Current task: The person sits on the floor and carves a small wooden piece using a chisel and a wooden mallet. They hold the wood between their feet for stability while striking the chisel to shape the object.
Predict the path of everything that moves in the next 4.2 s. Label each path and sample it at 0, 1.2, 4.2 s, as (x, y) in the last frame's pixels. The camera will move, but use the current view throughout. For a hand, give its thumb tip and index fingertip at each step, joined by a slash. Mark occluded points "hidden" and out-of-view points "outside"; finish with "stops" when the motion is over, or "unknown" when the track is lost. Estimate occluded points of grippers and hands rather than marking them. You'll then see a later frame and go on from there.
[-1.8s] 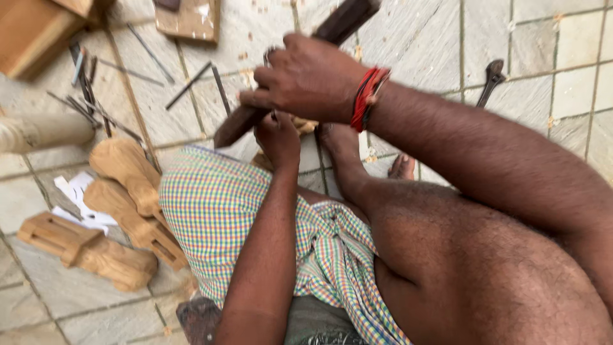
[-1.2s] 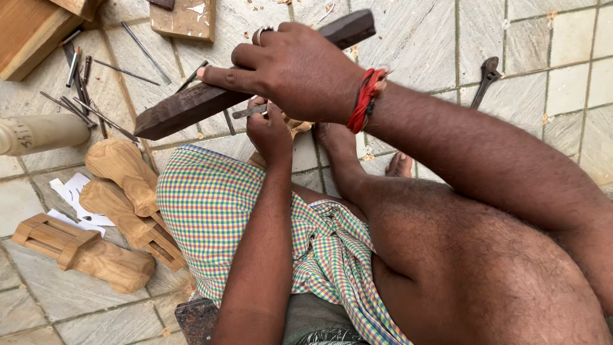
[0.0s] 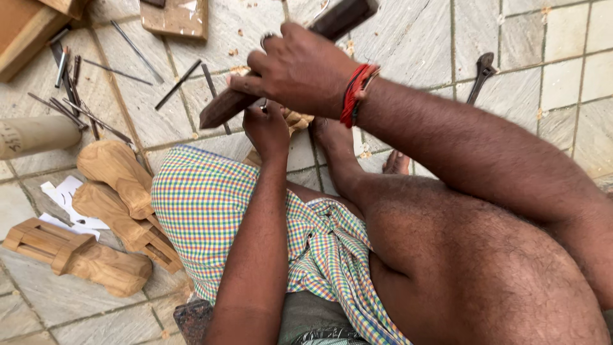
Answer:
dark wooden mallet bar: (289, 63) (271, 64) hidden
flat steel chisel: (265, 107) (251, 98) (270, 83)
left hand: (270, 98)/(272, 104) (273, 100)/(276, 114) (285, 86)/(278, 81)

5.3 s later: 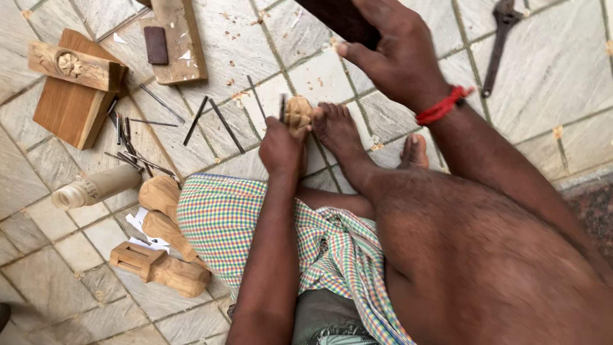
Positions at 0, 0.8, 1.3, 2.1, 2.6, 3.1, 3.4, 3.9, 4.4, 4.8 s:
dark wooden mallet bar: (337, 15) (351, 35) (338, 43) (304, 62) (288, 56) (302, 61) (293, 59) (292, 58) (286, 56) (287, 61)
flat steel chisel: (283, 110) (272, 93) (262, 94) (271, 94) (267, 89) (271, 92) (270, 88) (267, 88) (249, 88) (270, 88)
left hand: (300, 124)/(277, 126) (280, 88)/(279, 85) (271, 91)/(268, 87) (277, 90)/(266, 88) (274, 87)/(268, 87) (278, 87)/(271, 85) (280, 88)/(271, 86) (279, 91)/(271, 87) (259, 84)/(259, 80) (278, 85)/(272, 89)
right hand: (343, 50)/outside (343, 55)/(346, 41) (339, 63)/(341, 46) (297, 68)/(270, 54) (295, 64)/(268, 47) (298, 64)/(266, 48) (300, 68)/(271, 51) (301, 66)/(273, 50) (308, 79)/(281, 43) (300, 73)/(274, 44)

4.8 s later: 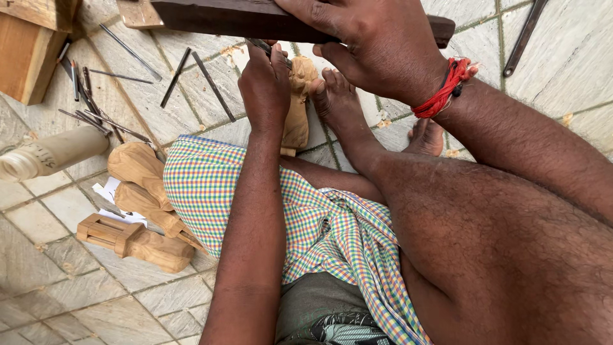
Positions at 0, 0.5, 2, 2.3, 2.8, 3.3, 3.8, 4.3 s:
dark wooden mallet bar: (299, 21) (330, 22) (419, 50) (422, 50) (431, 45) (429, 44) (381, 54) (419, 44)
flat steel chisel: (267, 50) (269, 53) (340, 62) (333, 60) (331, 58) (331, 58) (329, 55) (326, 55)
left hand: (277, 47)/(270, 52) (278, 51)/(276, 48) (360, 45)/(359, 54) (348, 43)/(346, 56) (345, 42)/(343, 55) (349, 35)/(348, 47) (344, 32)/(343, 50) (343, 33)/(340, 48)
right hand: (314, 38)/outside (326, 37)/(293, 4) (405, 76)/(417, 54) (405, 86)/(432, 48) (393, 98)/(436, 47) (404, 85)/(450, 39) (387, 93)/(417, 48) (390, 86)/(425, 31)

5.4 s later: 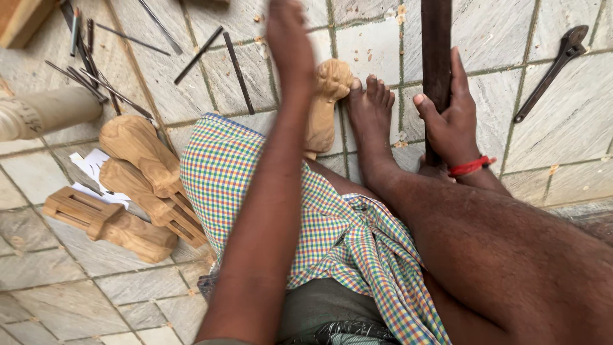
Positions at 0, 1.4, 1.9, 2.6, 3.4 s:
dark wooden mallet bar: (437, 63) (435, 62) (440, 59) (370, 60) (451, 51)
flat steel chisel: hidden (302, 59) (309, 62) (289, 53) (267, 43)
left hand: outside/(302, 5) (311, 54)/(308, 42) (318, 61)/(314, 44) (326, 79)/(318, 80) (289, 45)/(293, 38)
right hand: (417, 98)/(456, 52) (422, 82)/(454, 48) (428, 74)/(456, 41) (390, 101)/(382, 51) (419, 65)/outside

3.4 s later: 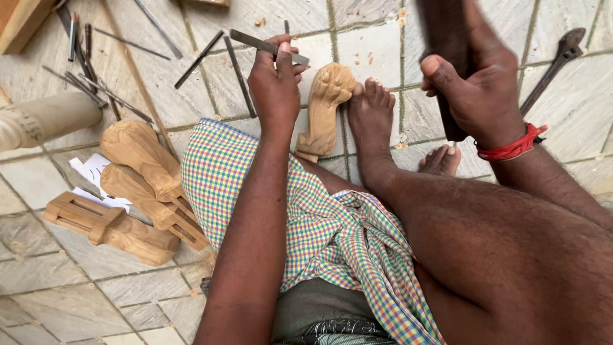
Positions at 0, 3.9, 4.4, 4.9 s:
flat steel chisel: (269, 48) (293, 44) (291, 39) (316, 34)
left hand: (291, 49)/(294, 43) (305, 46)/(310, 41) (304, 47)/(302, 39) (313, 38)/(311, 25)

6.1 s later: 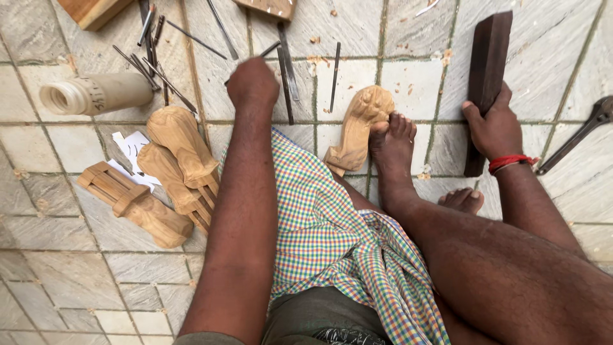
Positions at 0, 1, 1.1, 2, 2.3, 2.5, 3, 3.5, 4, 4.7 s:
carved wooden paw-shaped leg: (357, 130) (357, 130) (357, 130) (334, 90) (417, 19) (399, 20) (387, 32) (387, 32) (387, 32) (379, 56)
thin dark steel chisel: (253, 63) (297, 46) (314, 66) (330, 159) (343, 101) (341, 74) (376, 82) (319, 126) (253, 186) (406, 97)
left hand: (267, 75)/(264, 74) (299, 65)/(294, 55) (312, 61)/(312, 51) (314, 140)/(322, 127) (333, 108)/(341, 113) (345, 83)/(343, 84) (376, 108)/(363, 73) (311, 82)/(315, 102) (268, 100)/(283, 104) (380, 77)/(391, 64)
right hand: (467, 104)/(505, 79) (459, 102)/(512, 71) (435, 100)/(462, 55) (363, 117)/(377, 87) (388, 50)/(422, 52) (397, 63)/(403, 74) (475, 136)/(502, 120) (546, 176)/(561, 158) outside (435, 273)/(427, 262)

